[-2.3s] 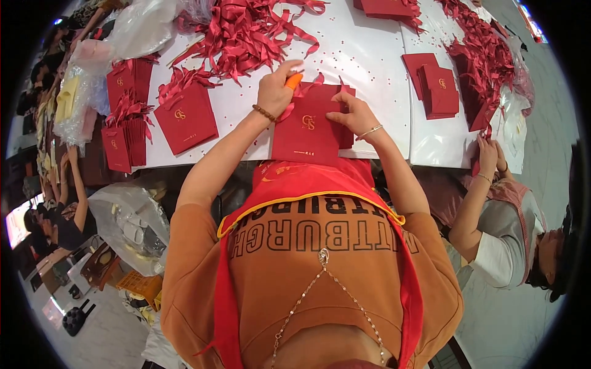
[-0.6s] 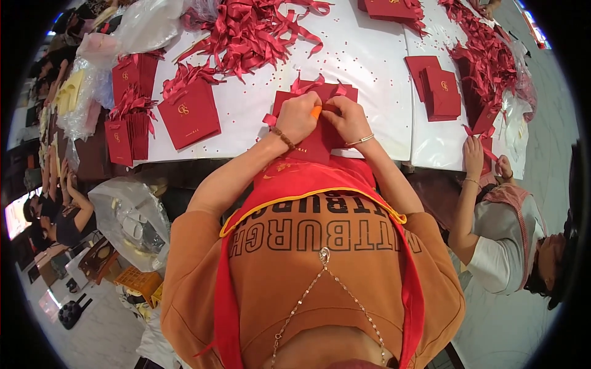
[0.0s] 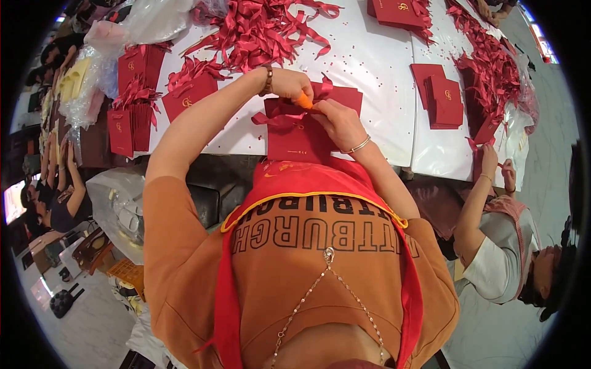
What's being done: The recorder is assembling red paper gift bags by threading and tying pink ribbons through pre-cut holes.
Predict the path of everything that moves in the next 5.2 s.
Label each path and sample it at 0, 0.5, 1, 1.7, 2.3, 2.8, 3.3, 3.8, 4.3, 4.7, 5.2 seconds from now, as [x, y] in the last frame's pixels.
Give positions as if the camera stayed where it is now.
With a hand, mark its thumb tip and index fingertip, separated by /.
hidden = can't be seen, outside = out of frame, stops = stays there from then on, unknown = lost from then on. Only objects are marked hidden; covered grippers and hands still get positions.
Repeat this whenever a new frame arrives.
red paper gift bag: [297, 134] [295, 130] [294, 131] [293, 126] [279, 120] [187, 106] stops
pink satin ribbon: [279, 119] [284, 111] [287, 112] [283, 79] [292, 90] hidden hidden hidden hidden hidden hidden
pink satin ribbon: hidden hidden hidden hidden hidden hidden hidden hidden [262, 55] [230, 65] [285, 83]
left hand: [309, 108]/[302, 112] [301, 64]/[298, 72] [300, 84]/[302, 83] [292, 44]/[294, 51] [270, 94]/[258, 76] [167, 103]/[154, 97] [274, 60]/[280, 54] [265, 65]/[265, 63] [272, 66]/[271, 65] [225, 78]/[232, 55] [279, 89]/[279, 86]
right hand: [316, 115]/[318, 110] [319, 117]/[319, 110] [317, 115]/[317, 108] [313, 124]/[316, 101] [307, 97]/[313, 81] [322, 94]/[320, 88] [331, 94]/[329, 90] [330, 93]/[328, 88] [328, 97]/[325, 92] [319, 99]/[322, 85] [316, 107]/[323, 92]

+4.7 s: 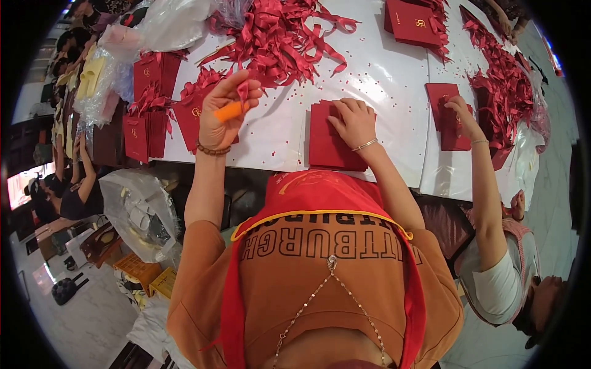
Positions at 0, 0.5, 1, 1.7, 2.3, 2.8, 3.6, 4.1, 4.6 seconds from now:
red paper gift bag: [336, 138] [336, 138] [339, 142] [339, 143] [337, 146] [334, 147] [332, 144] [348, 142] [330, 143]
pink satin ribbon: [244, 89] [299, 104] [300, 96] [301, 97] [300, 95] [299, 93] [312, 125] [303, 114] [294, 115]
left hand: [239, 102]/[246, 78] [293, 109]/[293, 106] [317, 116]/[319, 114] [323, 119]/[324, 117] [321, 121]/[324, 108] [320, 121]/[316, 114] [320, 90]/[322, 91] [262, 128]/[268, 114] [269, 69]/[273, 58]
right hand: [332, 118]/[336, 104] [329, 126]/[336, 111] [331, 127]/[336, 114] [332, 126]/[333, 112] [333, 126]/[330, 115] [331, 128]/[335, 121] [332, 134]/[335, 128] [351, 116]/[356, 105] [327, 122]/[328, 111]

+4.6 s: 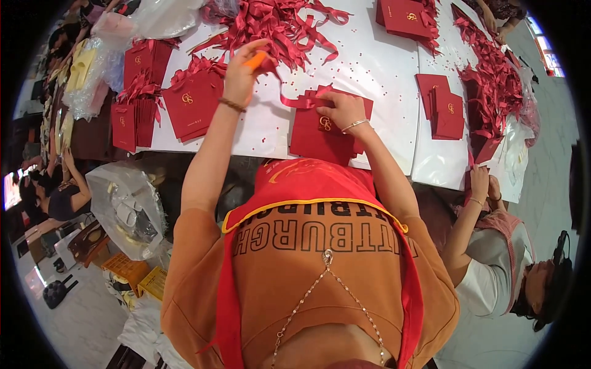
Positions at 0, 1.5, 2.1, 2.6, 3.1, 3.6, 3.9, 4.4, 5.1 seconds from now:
red paper gift bag: [323, 128] [316, 132] [316, 134] [316, 136] [317, 133] [325, 135] [340, 140] [337, 138] [345, 125]
pink satin ribbon: [287, 100] [283, 113] [287, 116] [286, 118] [284, 116] [311, 134] [323, 148] [328, 142] [350, 74]
left hand: [264, 53]/[268, 43] [327, 112]/[327, 106] [328, 120]/[328, 114] [326, 119]/[326, 112] [333, 114]/[326, 109] [335, 109]/[332, 113] [341, 95]/[341, 100] [347, 90]/[342, 103] [330, 99]/[329, 90]
right hand: [319, 109]/[320, 98] [336, 116]/[341, 108] [337, 121]/[339, 114] [337, 120]/[337, 111] [337, 123]/[335, 113] [345, 121]/[342, 115] [352, 133]/[350, 125] [357, 125]/[354, 116] [373, 97]/[367, 92]

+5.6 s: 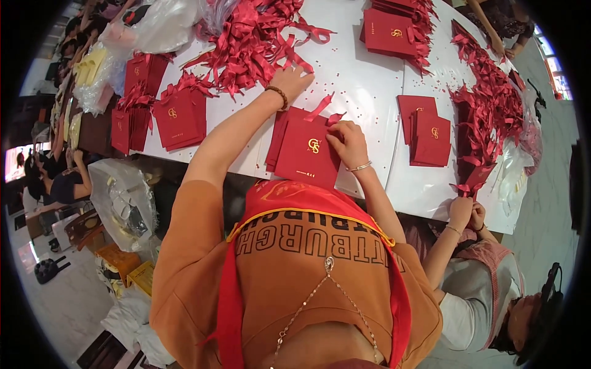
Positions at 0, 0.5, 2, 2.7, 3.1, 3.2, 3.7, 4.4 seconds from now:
pink satin ribbon: [295, 57] [281, 82] [275, 107] stops
left hand: [303, 83]/[305, 77] [262, 128]/[261, 124] [297, 137]/[291, 138] [294, 133]/[292, 132] [296, 133]/[293, 133] stops
right hand: [331, 135]/[333, 128] [314, 132]/[314, 126] [302, 128]/[306, 126] [306, 135]/[306, 124] [308, 135]/[306, 123] [307, 136]/[307, 123] [310, 137]/[309, 124] [308, 138]/[307, 128]

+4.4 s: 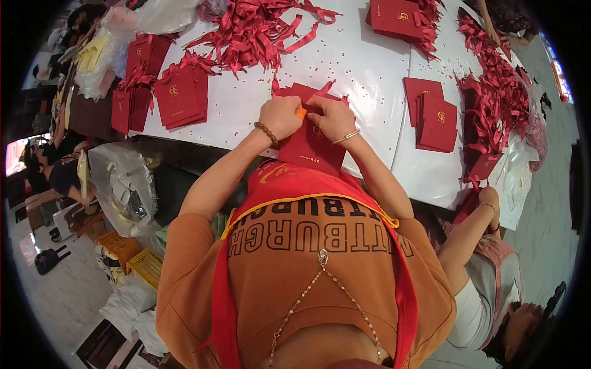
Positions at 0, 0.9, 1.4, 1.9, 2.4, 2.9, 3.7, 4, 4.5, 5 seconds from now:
red paper gift bag: [313, 139] [307, 143] [309, 142] [310, 139] [310, 138] [308, 142] [307, 142] [306, 144] [303, 145] [299, 143]
pink satin ribbon: [275, 84] [279, 128] [279, 115] [266, 113] [279, 120] [272, 119] [273, 120] [274, 120] [273, 123] [292, 140]
left hand: [302, 110]/[296, 111] [294, 111]/[291, 114] [286, 67]/[283, 74] [269, 74]/[266, 74] [295, 101]/[304, 98] [319, 117]/[319, 115] [319, 118]/[322, 113] [318, 117]/[322, 110] [318, 120]/[321, 113] [315, 112]/[307, 109]
right hand: [312, 115]/[311, 106] [300, 124]/[302, 115] [306, 118]/[310, 113] [305, 116]/[310, 108] [324, 122]/[330, 108] [327, 124]/[333, 114] [329, 122]/[331, 109] [329, 124]/[330, 111] [329, 126]/[330, 118] [324, 126]/[324, 119]

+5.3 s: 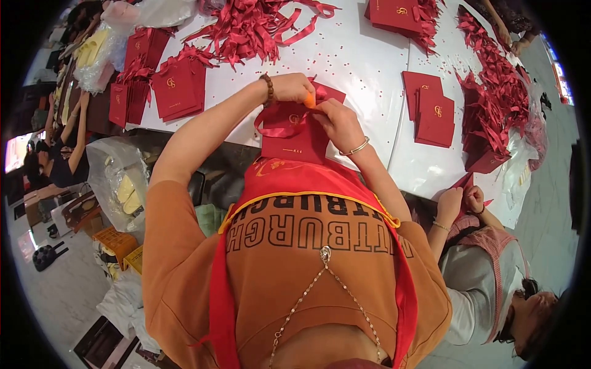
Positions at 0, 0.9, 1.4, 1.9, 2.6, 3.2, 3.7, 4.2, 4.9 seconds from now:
red paper gift bag: [295, 132] [294, 130] [292, 129] [291, 128] [265, 106] [176, 85] [176, 80] [173, 85] [173, 85]
pink satin ribbon: hidden hidden hidden [293, 73] [271, 62] hidden hidden hidden hidden
pink satin ribbon: [275, 131] [285, 124] [283, 125] [274, 75] [289, 78] hidden hidden hidden hidden
pink satin ribbon: hidden hidden hidden hidden hidden [298, 32] [312, 34] [514, 107] hidden
left hand: [311, 106]/[308, 109] [301, 83]/[307, 81] [305, 86]/[297, 92] [292, 50]/[289, 56] [248, 85]/[241, 69] [159, 80]/[156, 78] [170, 94]/[168, 89] [243, 90]/[245, 84] [263, 73]/[266, 67]
right hand: [317, 116]/[318, 110] [320, 115]/[323, 110] [316, 116]/[319, 110] [303, 127]/[320, 86] [291, 90]/[300, 78] [297, 59]/[296, 51] [320, 52]/[320, 47] [517, 113]/[513, 113] [344, 90]/[347, 77]

